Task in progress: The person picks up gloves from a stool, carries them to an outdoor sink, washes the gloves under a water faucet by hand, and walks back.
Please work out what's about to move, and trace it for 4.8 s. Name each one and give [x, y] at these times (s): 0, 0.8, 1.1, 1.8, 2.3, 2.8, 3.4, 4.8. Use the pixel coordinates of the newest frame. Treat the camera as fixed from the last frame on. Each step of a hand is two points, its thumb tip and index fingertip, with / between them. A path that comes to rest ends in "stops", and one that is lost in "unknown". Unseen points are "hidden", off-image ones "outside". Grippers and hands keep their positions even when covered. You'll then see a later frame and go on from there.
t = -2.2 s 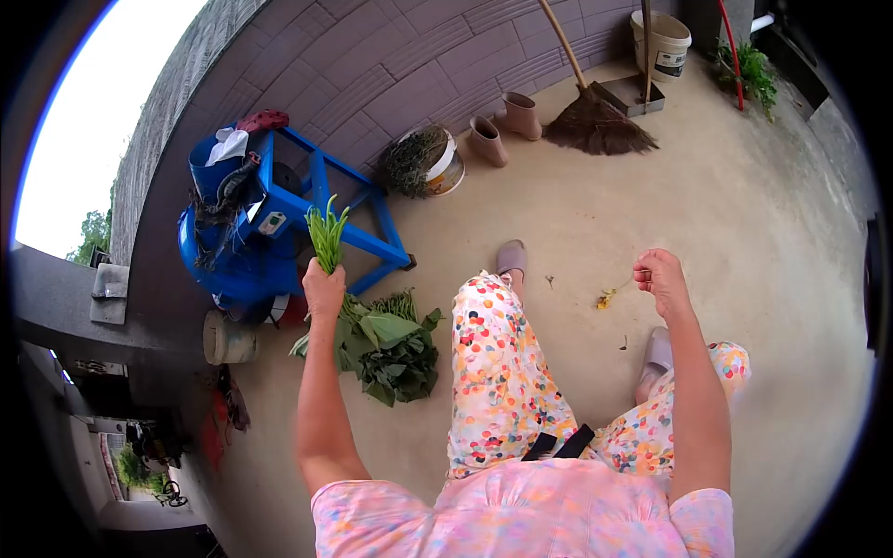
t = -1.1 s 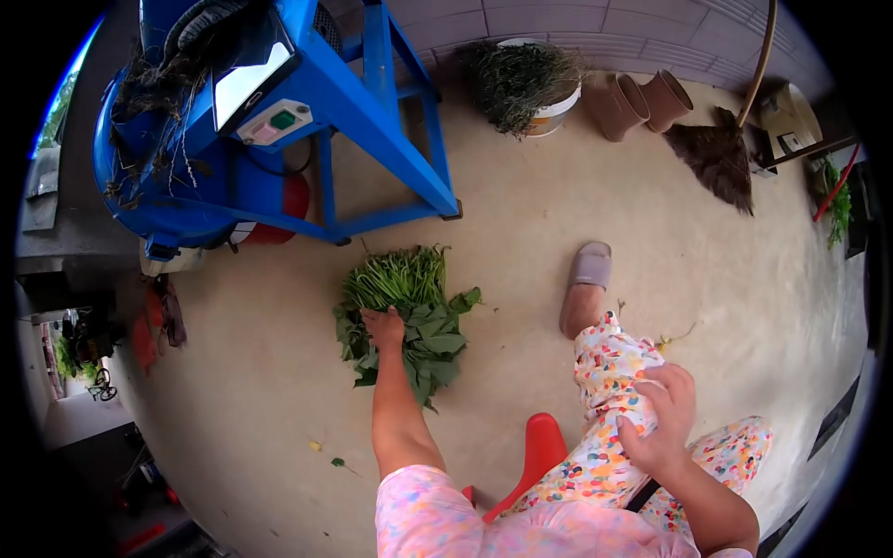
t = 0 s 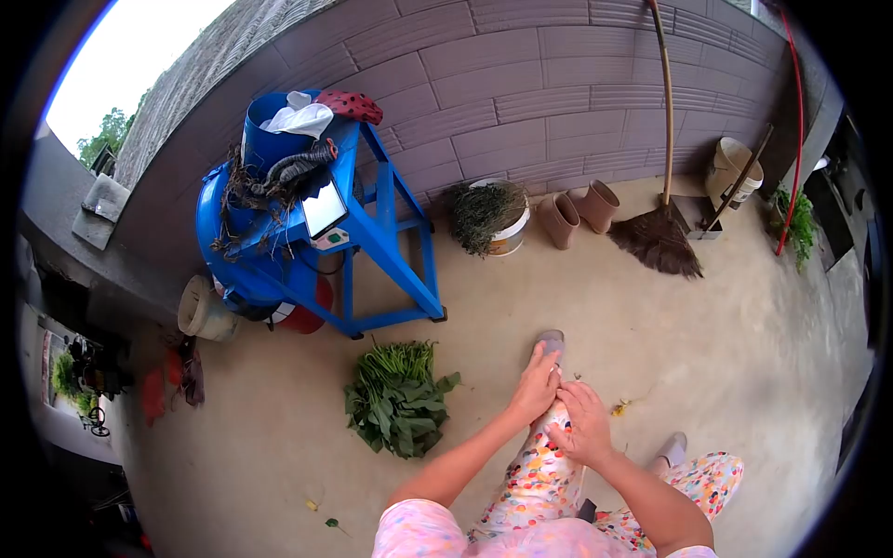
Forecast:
pair of gray work gloves with orange cuffs: [296, 167] [296, 167] [296, 167] [304, 163] [279, 145] [257, 135] [266, 124] [464, 80]

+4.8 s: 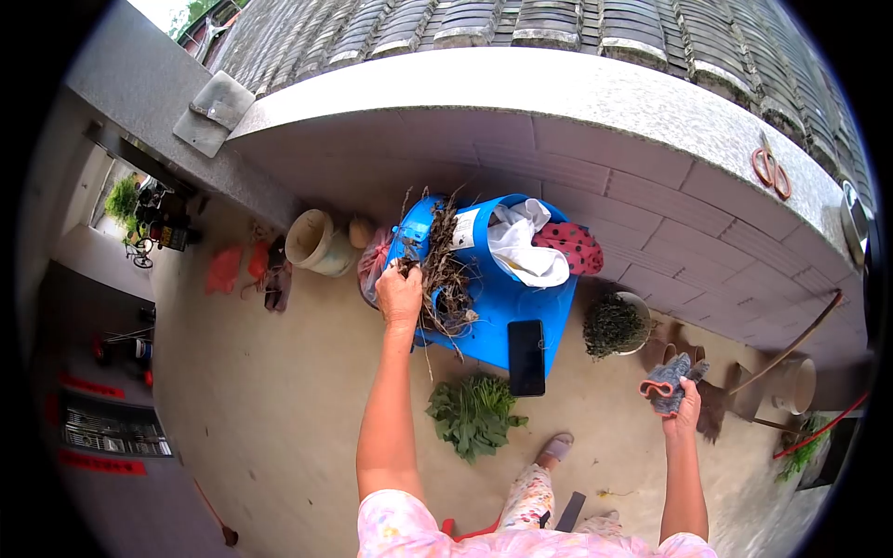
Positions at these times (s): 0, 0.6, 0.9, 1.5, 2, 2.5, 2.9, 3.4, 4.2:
pair of gray work gloves with orange cuffs: [671, 381] [667, 428] [689, 452] outside hidden hidden hidden hidden hidden
left hand: [415, 268]/[410, 269] [444, 248]/[416, 228] [538, 336]/[538, 316] outside unknown
right hand: [682, 378]/[677, 372] [685, 433]/[678, 426] [708, 453]/[701, 443] outside unknown

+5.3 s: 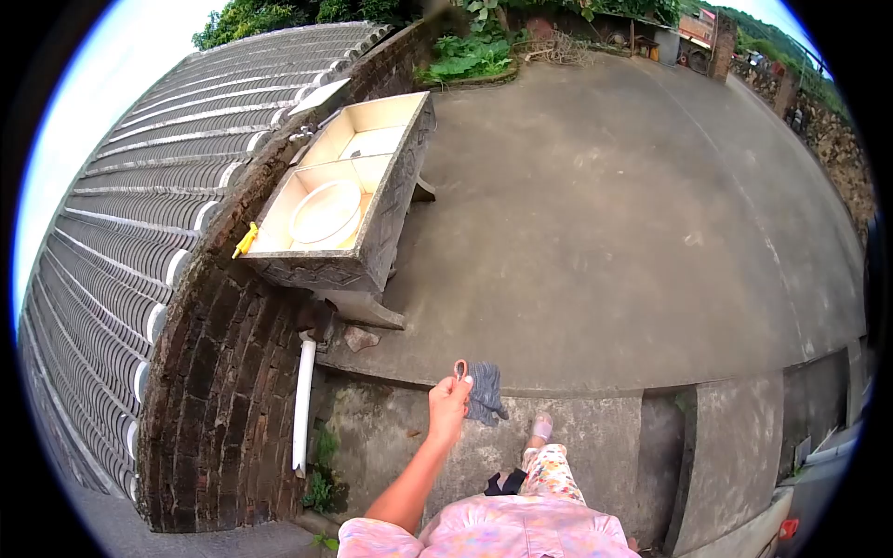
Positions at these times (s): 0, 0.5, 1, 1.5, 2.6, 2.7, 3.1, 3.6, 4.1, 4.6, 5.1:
pair of gray work gloves with orange cuffs: [481, 392] [505, 210] [437, 142] [394, 103] [340, 133] [337, 137] [326, 145] [326, 148] [324, 145] [322, 143] [327, 149]
steel wool scrubber: [356, 153] [356, 153] [356, 153] [356, 153] [356, 153] [356, 153] [356, 153] [352, 159] [331, 140] [309, 140] [309, 140]
left hand: [470, 377]/[464, 392] [491, 203]/[488, 211] [428, 138]/[430, 144] [384, 103]/[386, 107] [339, 133]/[343, 134] [336, 138]/[340, 138] [323, 145]/[325, 145] [323, 149]/[324, 150] [319, 147]/[322, 147] [318, 145]/[317, 145] [318, 153]/[320, 156]
right hand: [607, 526]/[609, 530] [625, 298]/[625, 303] [531, 192]/[531, 192] [539, 170]/[541, 172] [308, 128]/[297, 122] [308, 132]/[297, 130] [309, 127]/[297, 130] [356, 154]/[351, 153] [332, 135]/[326, 134] [325, 140]/[329, 148] [322, 148]/[319, 148]

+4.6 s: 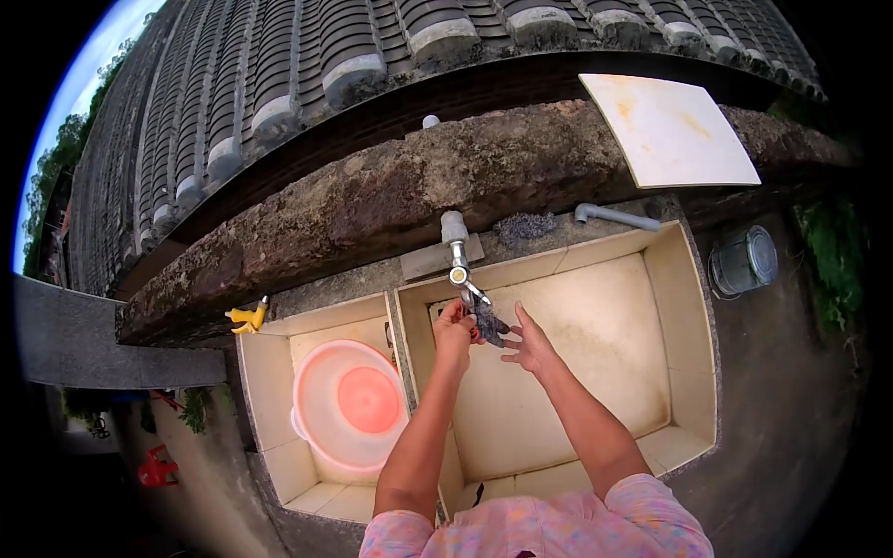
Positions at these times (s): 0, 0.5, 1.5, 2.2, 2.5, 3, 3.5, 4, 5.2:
pair of gray work gloves with orange cuffs: [487, 322] [489, 329] [489, 331] [467, 320] [480, 317] [483, 322] [474, 327] [483, 336] [482, 332]
left hand: [475, 316]/[475, 310] [474, 305]/[471, 312] [524, 330]/[512, 338] [498, 337]/[494, 337] [462, 320]/[467, 331] [477, 323]/[475, 315] [487, 327]/[478, 322] [462, 303]/[459, 307] [461, 300]/[460, 304]
right hand: [518, 303]/[515, 308] [496, 304]/[485, 306] [503, 301]/[484, 318] [497, 308]/[479, 315] [495, 326]/[483, 319] [491, 336]/[478, 328] [509, 309]/[486, 320] [510, 305]/[478, 313] [495, 304]/[478, 309]

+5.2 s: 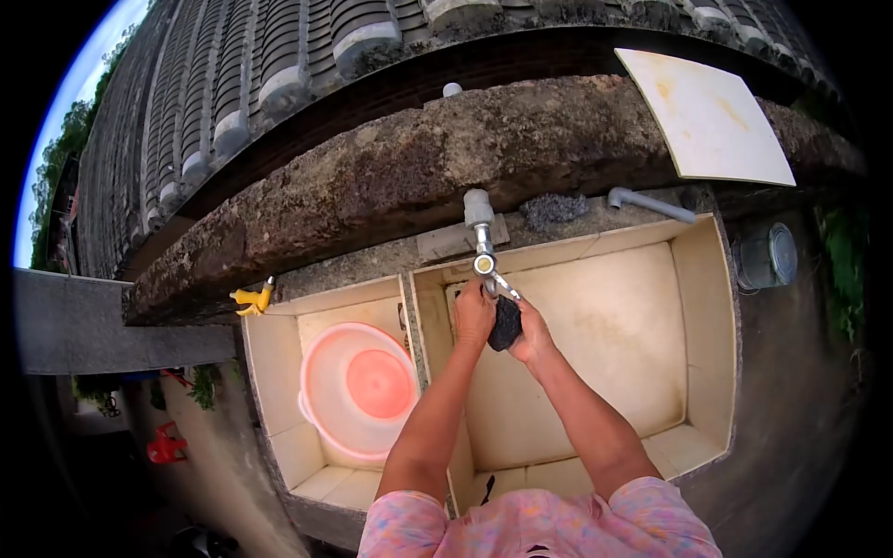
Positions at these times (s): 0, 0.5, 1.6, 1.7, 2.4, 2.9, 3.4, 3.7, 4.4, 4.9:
pair of gray work gloves with orange cuffs: [504, 322] [511, 331] [502, 330] [509, 332] [503, 304] [496, 314] [505, 321] [524, 323] [507, 316] [513, 316]
left hand: [482, 286]/[480, 290] [505, 295]/[501, 297] [498, 310]/[505, 302] [503, 318]/[509, 304] [470, 288]/[479, 292] [487, 283]/[493, 283] [513, 298]/[513, 301] [555, 340]/[542, 347] [549, 329]/[549, 325] [506, 293]/[510, 303]
right hand: [519, 292]/[501, 297] [516, 293]/[504, 301] [515, 307]/[508, 310] [524, 301]/[515, 306] [535, 277]/[519, 272] [505, 305]/[498, 299] [522, 286]/[517, 289] [529, 291]/[511, 308] [522, 288]/[508, 294] [547, 283]/[511, 298]

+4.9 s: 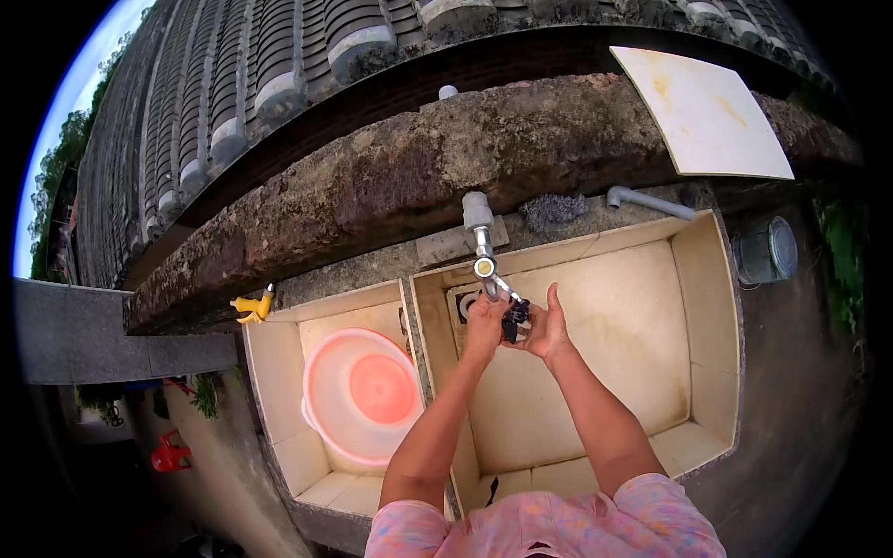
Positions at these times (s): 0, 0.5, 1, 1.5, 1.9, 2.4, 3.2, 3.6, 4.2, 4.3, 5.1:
pair of gray work gloves with orange cuffs: [515, 318] [505, 326] [518, 316] [520, 311] [510, 308] [523, 321] [516, 319] [508, 317] [504, 324] [508, 318] [466, 303]
left hand: [507, 295]/[511, 305] [480, 288]/[482, 295] [529, 352]/[525, 345] [518, 328]/[512, 335] [491, 305]/[492, 301] [543, 334]/[530, 331] [563, 336]/[556, 332] [495, 283]/[491, 290] [489, 277]/[485, 285] [495, 282]/[492, 289] [512, 299]/[502, 300]
right hand: [548, 284]/[512, 300] [523, 295]/[507, 302] [520, 306]/[506, 308] [522, 313]/[512, 309] [511, 330]/[500, 322] [545, 291]/[515, 297] [534, 292]/[515, 300] [544, 289]/[516, 302] [533, 291]/[508, 299] [549, 286]/[516, 299] [542, 301]/[519, 323]

